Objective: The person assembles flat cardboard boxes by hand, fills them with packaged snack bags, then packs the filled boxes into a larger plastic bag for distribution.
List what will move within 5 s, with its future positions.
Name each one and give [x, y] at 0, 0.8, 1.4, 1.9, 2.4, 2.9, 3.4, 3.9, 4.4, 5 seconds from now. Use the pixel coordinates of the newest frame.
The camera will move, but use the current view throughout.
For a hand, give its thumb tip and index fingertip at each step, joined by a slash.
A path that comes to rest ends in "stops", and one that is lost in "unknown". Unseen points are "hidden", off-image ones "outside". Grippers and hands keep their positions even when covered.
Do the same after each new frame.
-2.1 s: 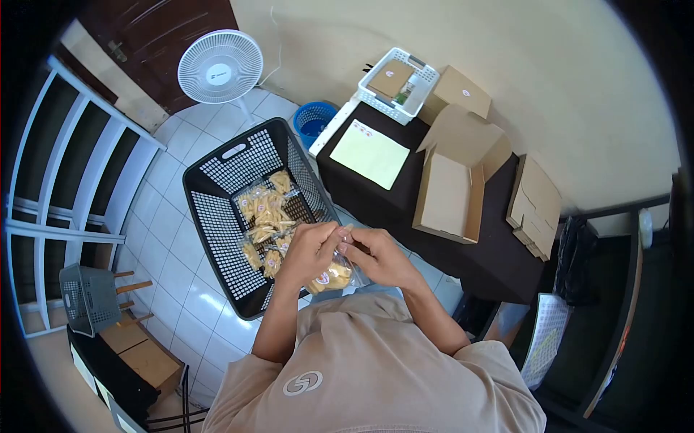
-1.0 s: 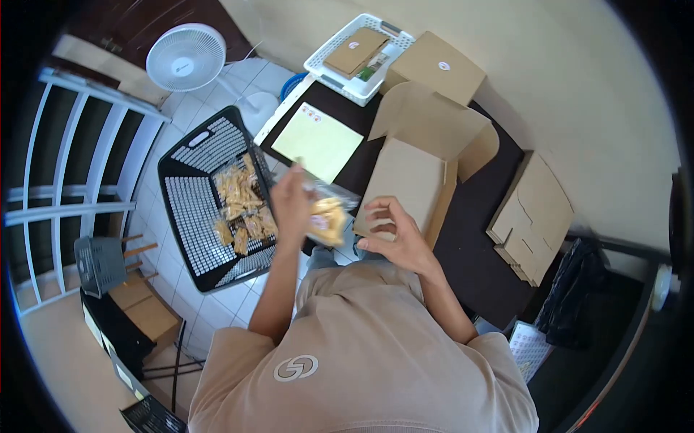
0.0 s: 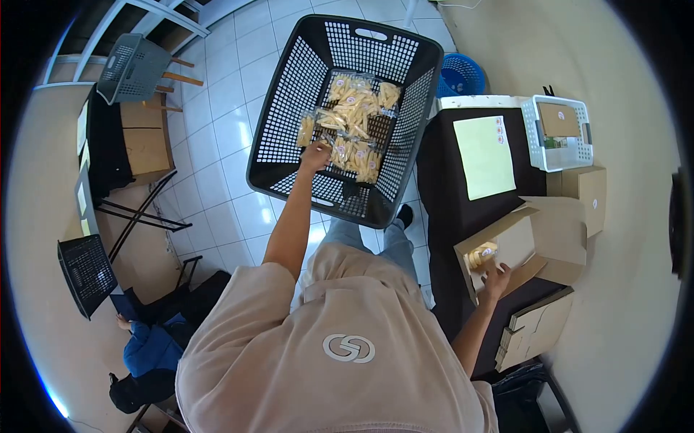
clear bag of yellow snack sticks: [369, 166] [373, 161] [370, 129] [391, 128] [522, 228] [562, 306] [547, 314] [489, 320] [449, 216] [533, 265]
left hand: [330, 148]/[328, 151] [375, 168]/[364, 164] [356, 135]/[357, 135] [385, 129]/[384, 122] [496, 202]/[490, 198] [553, 276]/[558, 262] [560, 272]/[549, 280] [500, 281]/[487, 286] [458, 172]/[461, 179] [462, 200]/[463, 185]
right hand: [489, 260]/[497, 262] [438, 311]/[427, 320] [439, 201]/[447, 196] [396, 142]/[406, 126] [510, 240]/[515, 211] [550, 291]/[553, 277] [531, 302]/[537, 287] [498, 293]/[495, 295] [499, 314]/[496, 314] [530, 263]/[536, 261]

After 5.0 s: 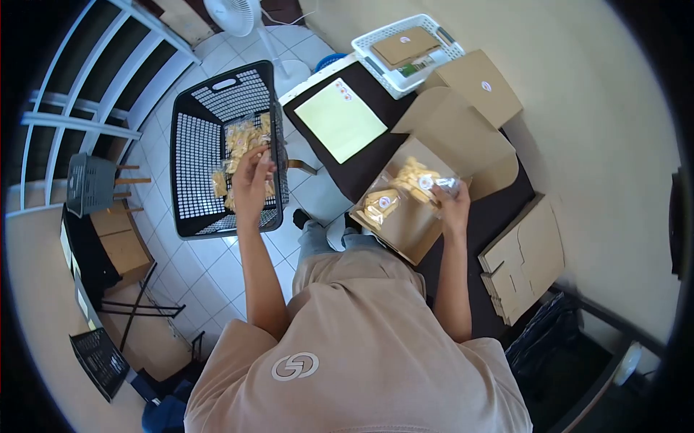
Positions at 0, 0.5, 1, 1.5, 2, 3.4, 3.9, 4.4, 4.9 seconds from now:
clear bag of yellow snack sticks: hidden [244, 141] [244, 141] [241, 143] [235, 156] [360, 142] [360, 170] [335, 251] [331, 238]
left hand: [267, 160]/[267, 148] [201, 207]/[201, 202] [219, 162]/[220, 161] [252, 148]/[243, 147] [237, 157]/[234, 148] [344, 115]/[334, 96] [341, 112]/[357, 130] [350, 214]/[343, 226] [331, 189]/[331, 206]
right hand: [435, 185]/[444, 180] [424, 185]/[448, 177] [439, 195]/[461, 186] [421, 296]/[436, 296] [398, 318]/[411, 315] [370, 149]/[367, 139] [375, 188]/[379, 169] [352, 235]/[351, 237] [362, 236]/[365, 241]

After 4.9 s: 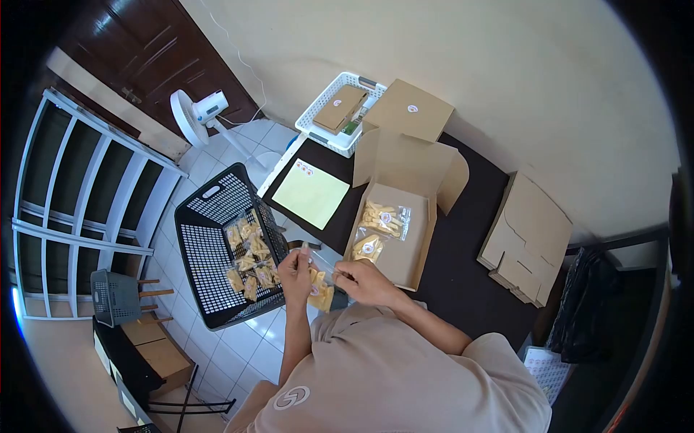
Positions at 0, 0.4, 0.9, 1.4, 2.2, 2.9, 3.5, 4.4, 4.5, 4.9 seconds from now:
clear bag of yellow snack sticks: [320, 288] [318, 259] [380, 223] [413, 234] [409, 231] [413, 227] stops
clear bag of yellow snack sticks: [244, 225] [244, 225] [244, 225] [244, 225] [244, 225] [243, 226] [220, 210] [278, 202] [283, 202] [287, 202]
left hand: [305, 249]/[311, 263] [288, 225]/[300, 236] [314, 235]/[322, 241] [249, 267]/[250, 265] [220, 265]/[224, 265] [245, 225]/[235, 235] [222, 215]/[210, 218] [287, 231]/[256, 218] [292, 232]/[262, 218] [294, 235]/[263, 219]
right hand: [337, 276]/[343, 280] [346, 263]/[352, 253] [390, 227]/[397, 208] [414, 218]/[404, 194] [411, 238]/[410, 227] [447, 336]/[449, 338] [342, 196]/[345, 195] [267, 205]/[280, 187] [272, 203]/[286, 185] [272, 210]/[292, 184]

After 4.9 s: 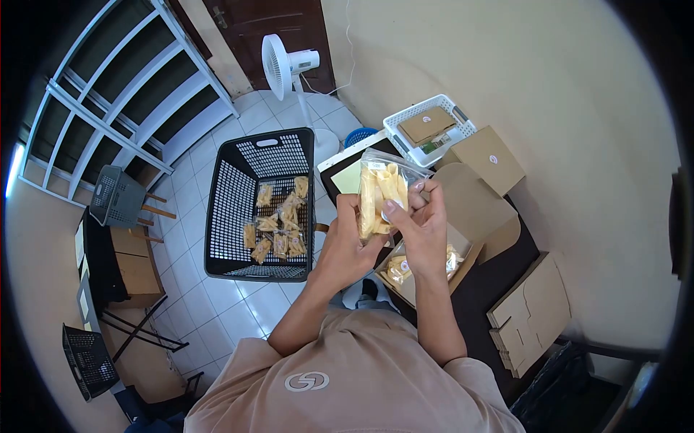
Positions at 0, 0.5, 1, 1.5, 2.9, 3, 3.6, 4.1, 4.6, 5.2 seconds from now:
clear bag of yellow snack sticks: [385, 197] [384, 203] [395, 208] [408, 206] [377, 278] [373, 287] [351, 289] [374, 257] [398, 258] [422, 284]
left hand: [386, 231]/[363, 203] [389, 234]/[366, 208] [398, 239]/[376, 210] [405, 237]/[387, 210] [385, 241]/[382, 245] [380, 253]/[378, 257] [345, 254]/[344, 262] [340, 231]/[344, 227] [379, 285]/[374, 291] [345, 271]/[336, 274]
right hand: [388, 202]/[414, 187] [394, 230]/[415, 196] [397, 223]/[424, 196] [410, 223]/[435, 195] [388, 262]/[387, 262] [381, 261]/[380, 265] [370, 287]/[373, 290] [370, 276]/[377, 254] [399, 262]/[397, 253] [426, 283]/[433, 272]

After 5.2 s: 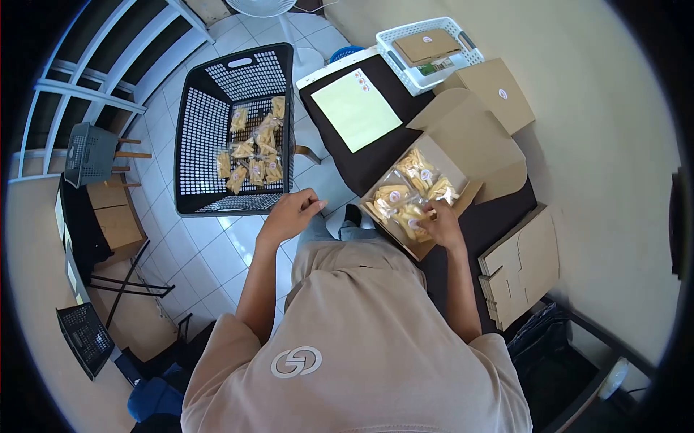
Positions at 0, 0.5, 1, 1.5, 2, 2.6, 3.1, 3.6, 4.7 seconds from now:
clear bag of yellow snack sticks: [278, 107] [278, 107] [278, 107] [278, 107] [269, 108] [286, 145] [334, 178] [371, 191] [327, 237]
left hand: [325, 204]/[315, 207] [250, 176]/[252, 182] [235, 145]/[238, 149] [278, 121]/[276, 122] [271, 108]/[276, 111] [269, 143]/[280, 146] [324, 161]/[324, 152] [362, 169]/[363, 164] [332, 197]/[328, 205]
right hand: [418, 220]/[426, 208] [416, 223]/[421, 213] [417, 224]/[424, 233] [386, 309]/[391, 319] [362, 267]/[363, 279] [286, 161]/[284, 126] [337, 172]/[342, 150] [375, 190]/[379, 162] [341, 207]/[342, 212]

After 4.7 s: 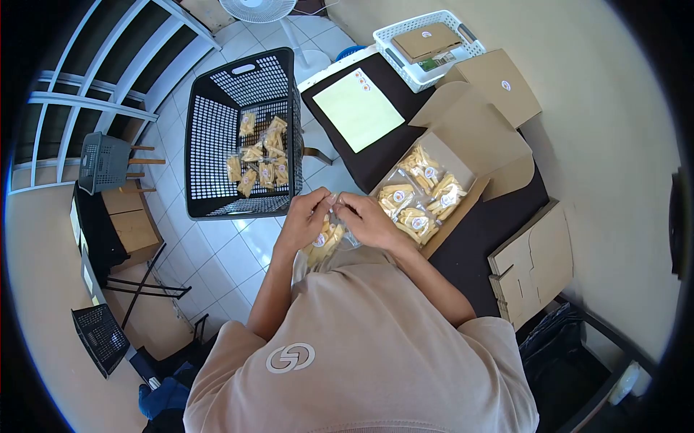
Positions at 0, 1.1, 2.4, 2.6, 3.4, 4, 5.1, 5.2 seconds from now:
clear bag of yellow snack sticks: [326, 238] [422, 180] [418, 197] [425, 195] stops
clear bag of yellow snack sticks: [247, 182] [247, 182] [247, 182] [247, 182] [245, 184] [246, 152] [348, 190] [340, 202]
left hand: [330, 198]/[327, 206] [345, 163]/[345, 150] [237, 189]/[241, 190] [218, 184]/[223, 184] [256, 177]/[244, 166] [242, 138]/[243, 135] [336, 148]/[341, 158] [342, 157]/[341, 167]
right hand: [338, 208]/[340, 213] [426, 182]/[435, 173] [426, 186]/[431, 185] [430, 185]/[437, 184] [381, 228]/[384, 235] [273, 147]/[287, 131] [348, 193]/[364, 168] [353, 205]/[360, 186]

